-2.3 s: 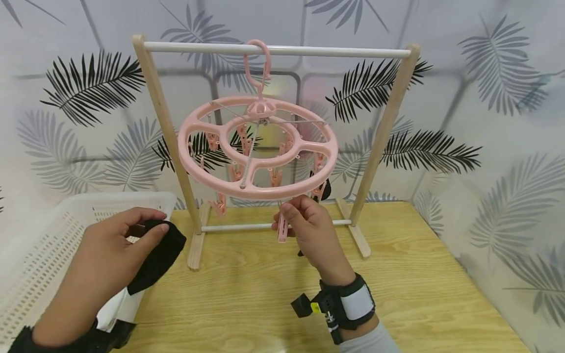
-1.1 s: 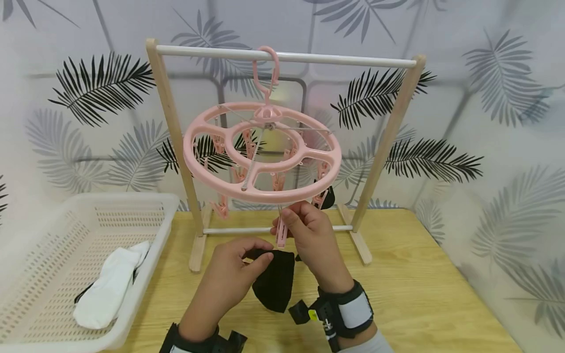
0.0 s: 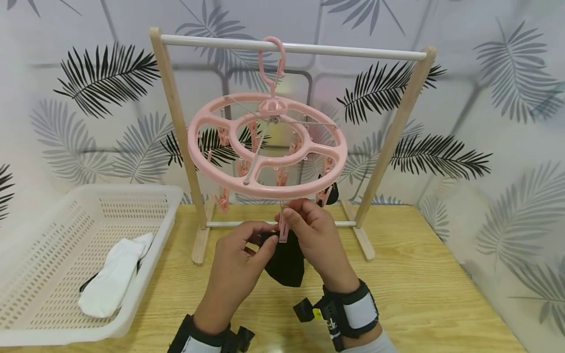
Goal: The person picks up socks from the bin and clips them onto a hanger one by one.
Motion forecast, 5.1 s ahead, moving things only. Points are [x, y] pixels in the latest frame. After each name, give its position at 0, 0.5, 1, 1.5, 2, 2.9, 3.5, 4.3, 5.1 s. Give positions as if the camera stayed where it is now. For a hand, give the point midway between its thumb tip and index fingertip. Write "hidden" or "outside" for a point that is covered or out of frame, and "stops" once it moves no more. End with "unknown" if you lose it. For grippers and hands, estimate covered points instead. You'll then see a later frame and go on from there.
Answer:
plain black sock: [285, 260] [288, 259] [298, 257] [301, 254] [303, 249] [307, 228] [331, 195] stops
left hand: [278, 228] [265, 223] [228, 183] [231, 176] [230, 178] [235, 175] [240, 178] [263, 185] [273, 186]
right hand: [283, 207] [288, 205] [290, 204] [292, 202] [300, 196] [318, 192] [322, 194] [274, 204] [280, 204]

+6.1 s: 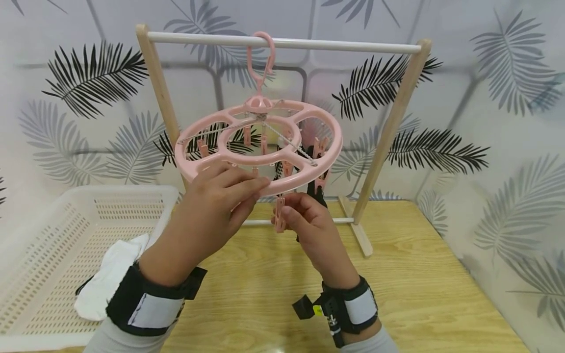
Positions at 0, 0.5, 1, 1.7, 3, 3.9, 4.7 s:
white sock: [105, 278] [105, 278] [105, 278] [105, 278] [105, 278] [112, 298] [107, 299]
left hand: [268, 189] [273, 192] [270, 193] [153, 154] [155, 240] [143, 243] [130, 245]
right hand: [282, 203] [286, 204] [291, 205] stops

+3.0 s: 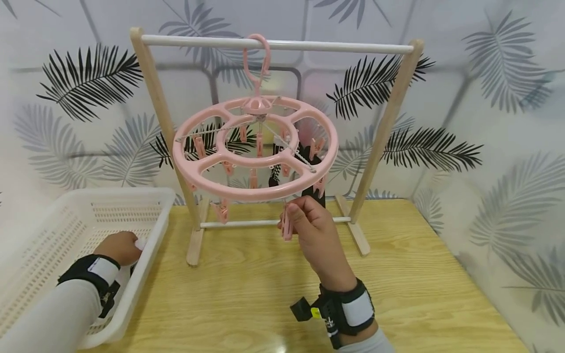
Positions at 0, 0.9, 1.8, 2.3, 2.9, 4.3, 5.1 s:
white sock: [117, 284] [107, 289] [99, 288] [107, 275] [184, 254] [285, 260] [289, 257]
left hand: [152, 242] [140, 245] [127, 247] [132, 226] [192, 228] [283, 235] unknown

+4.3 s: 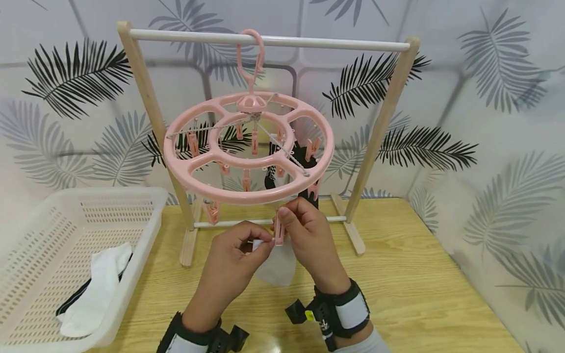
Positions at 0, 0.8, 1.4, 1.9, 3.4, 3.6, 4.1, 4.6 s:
white sock: [275, 262] [279, 259] [278, 256] [272, 260] [281, 243] [274, 237] [299, 216] [299, 216]
right hand: [280, 211] [279, 207] [280, 204] [279, 203] [296, 190] [300, 186] [315, 186] [274, 204]

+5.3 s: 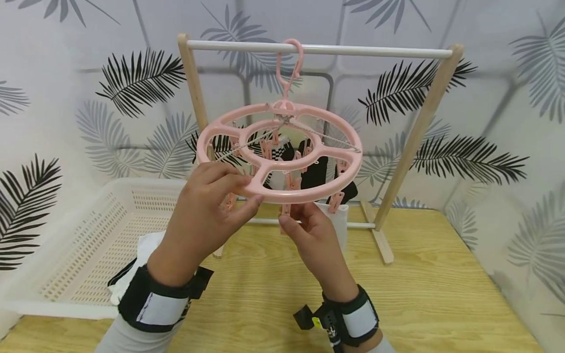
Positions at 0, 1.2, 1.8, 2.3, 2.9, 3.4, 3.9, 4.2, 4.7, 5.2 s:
white sock: [141, 259] [141, 259] [141, 259] [141, 259] [154, 258] [163, 245] hidden hidden [259, 260] [288, 271]
left hand: [260, 190] [248, 179] [195, 184] [169, 217] [166, 229] [175, 211] [173, 200] [187, 206] [251, 225] [293, 241]
right hand: [284, 207] [294, 210] [296, 210] [296, 211] [298, 210] [297, 211] [297, 211] [299, 210] [301, 210] [304, 211]

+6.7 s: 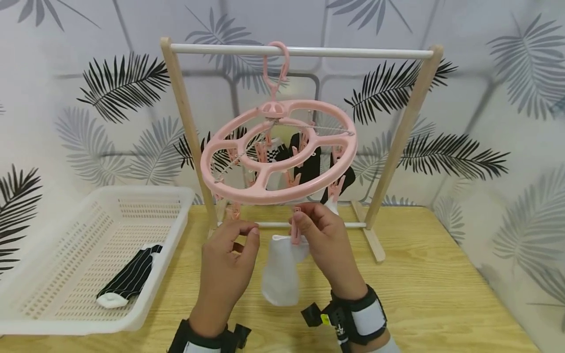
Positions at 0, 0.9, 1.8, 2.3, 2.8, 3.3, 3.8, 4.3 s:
white sock: [282, 269] [293, 264] [306, 259] [311, 249] [316, 244] [326, 230] stops
left hand: [262, 225] [227, 180] [225, 192] [237, 193] [241, 194] [241, 198] [244, 202] [246, 208]
right hand: [294, 209] [302, 205] [314, 199] [324, 195] [325, 195] [309, 208] [276, 209] [269, 216]

